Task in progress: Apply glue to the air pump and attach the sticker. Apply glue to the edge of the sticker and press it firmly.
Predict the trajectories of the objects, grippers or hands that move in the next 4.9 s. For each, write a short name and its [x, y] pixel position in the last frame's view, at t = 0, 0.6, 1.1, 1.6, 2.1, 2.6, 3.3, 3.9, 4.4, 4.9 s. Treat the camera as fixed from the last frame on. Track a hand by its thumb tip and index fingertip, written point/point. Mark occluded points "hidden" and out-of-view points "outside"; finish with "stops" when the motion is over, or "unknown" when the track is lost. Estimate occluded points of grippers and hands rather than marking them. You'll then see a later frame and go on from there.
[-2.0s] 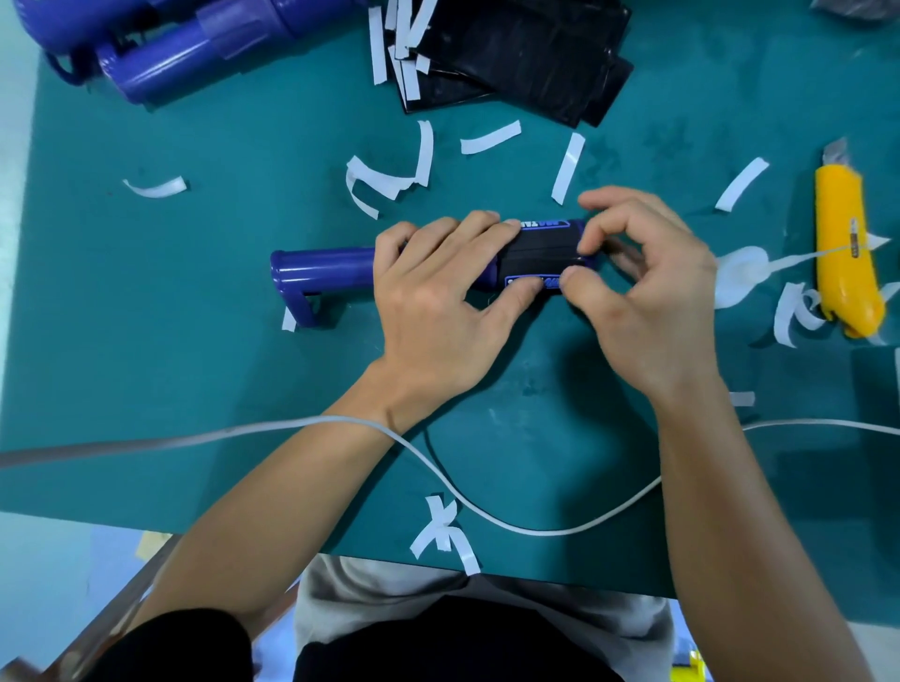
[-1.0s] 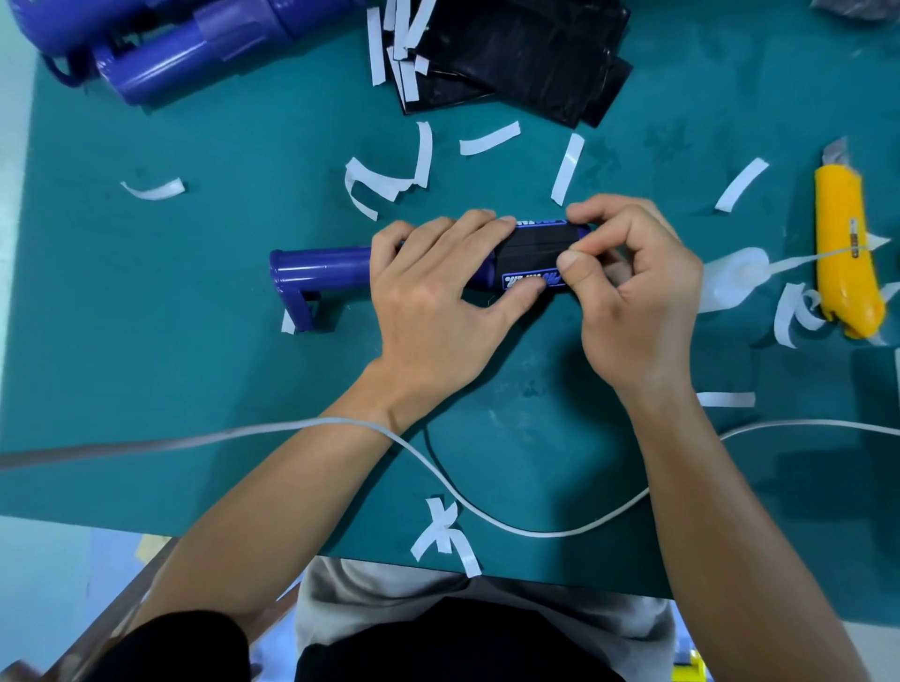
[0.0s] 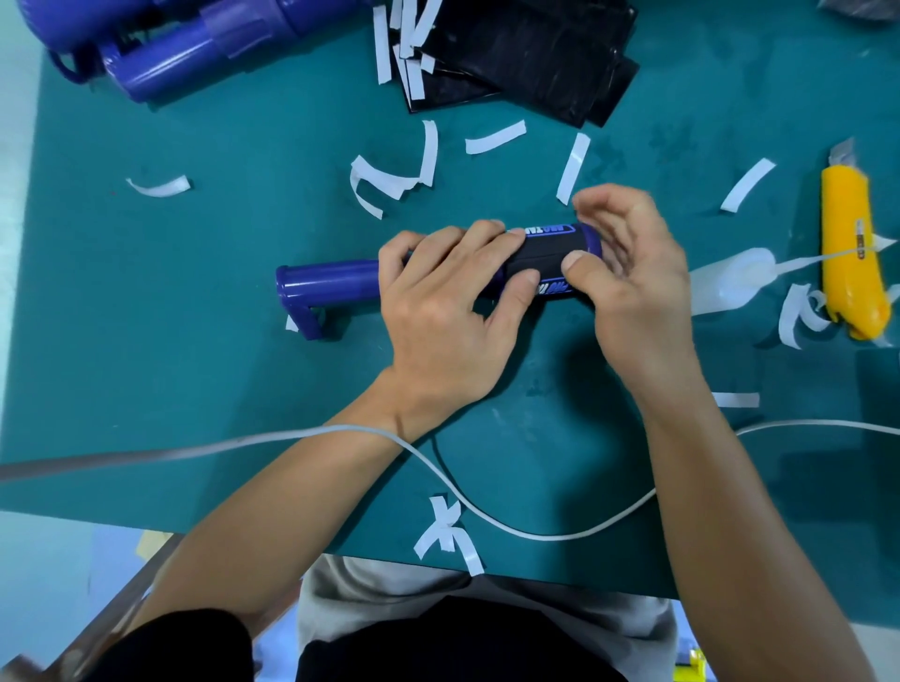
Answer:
blue air pump with black sticker: [442, 273] [440, 242] [439, 243] [437, 239] [437, 237] [437, 218] [440, 212] stops
translucent glue bottle with long nozzle: [728, 281] [728, 281] [728, 281] [728, 281] [728, 281] [697, 272] [776, 218] [703, 171] [686, 194] [666, 222]
left hand: [518, 259]/[505, 238] [536, 250]/[504, 197] [532, 253]/[497, 200] [530, 271]/[501, 194] [532, 259]/[497, 198] [531, 233]/[497, 176] [528, 241]/[500, 162] [529, 238]/[498, 153] stops
right hand: [572, 260]/[573, 212] [583, 254]/[567, 217] [699, 250]/[655, 235] [570, 269]/[575, 274] unknown

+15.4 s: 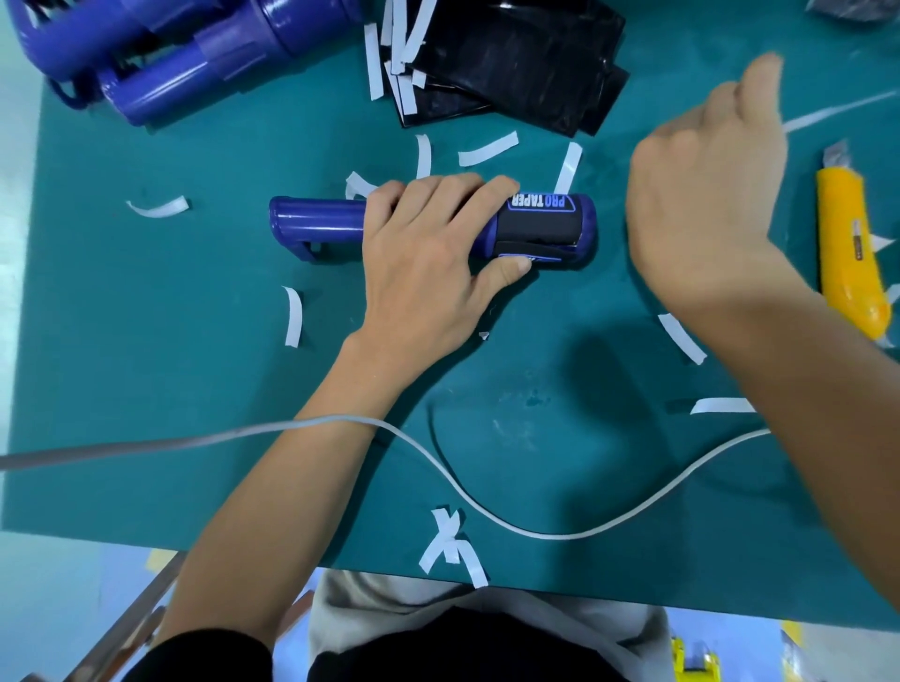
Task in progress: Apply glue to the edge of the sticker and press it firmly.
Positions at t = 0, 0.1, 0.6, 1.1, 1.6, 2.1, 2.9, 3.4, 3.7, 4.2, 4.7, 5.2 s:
left hand: [531, 246]/[498, 186] [530, 245]/[498, 187] [532, 246]/[498, 190] [531, 243]/[496, 188] [532, 245]/[495, 193] [529, 236]/[497, 193] [530, 234]/[501, 193] [530, 235]/[501, 196] [528, 236]/[501, 196] [522, 236]/[504, 192] [503, 230]/[504, 186] [484, 213]/[491, 175]

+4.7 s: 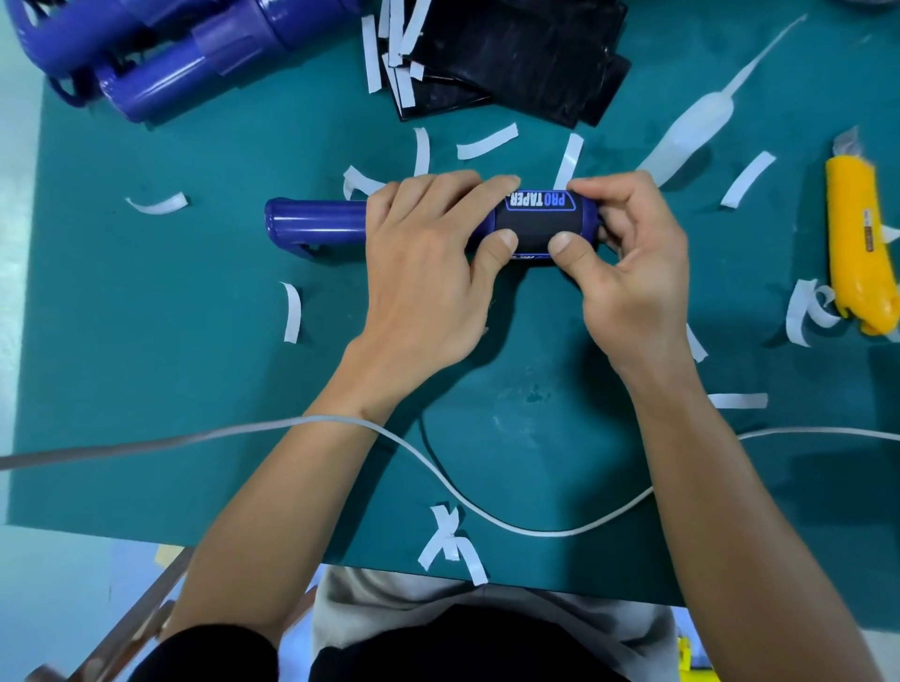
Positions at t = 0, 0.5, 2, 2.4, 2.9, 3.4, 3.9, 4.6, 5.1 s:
blue air pump with black sticker: [433, 224] [432, 223] [432, 258] [432, 257] [435, 257] [555, 317] [580, 369] [586, 363] [573, 366]
left hand: [501, 225]/[503, 180] [481, 207]/[489, 169] [467, 242]/[482, 212] [468, 246]/[482, 209] [478, 257]/[459, 187] [559, 381]/[559, 245] [542, 273]/[532, 309] [541, 261]/[525, 305] [521, 266]/[518, 301]
right hand: [559, 242]/[575, 201] [570, 240]/[574, 197] [597, 248]/[569, 205] [549, 277]/[555, 205] [538, 276]/[564, 191] [634, 190]/[634, 139] [584, 217]/[539, 214] [581, 278]/[526, 221] [562, 284]/[522, 217]

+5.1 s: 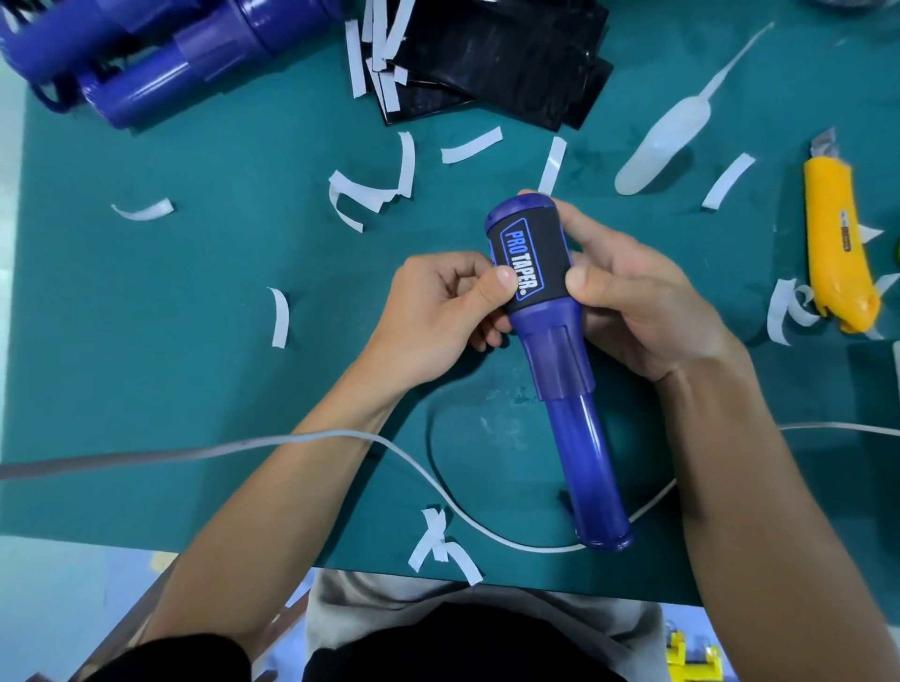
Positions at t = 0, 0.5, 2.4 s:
blue air pump with black sticker: [558, 366] [578, 372] outside
left hand: [506, 268]/[504, 302] [536, 270]/[521, 301] outside
right hand: [546, 285]/[507, 219] [557, 230]/[522, 227] outside

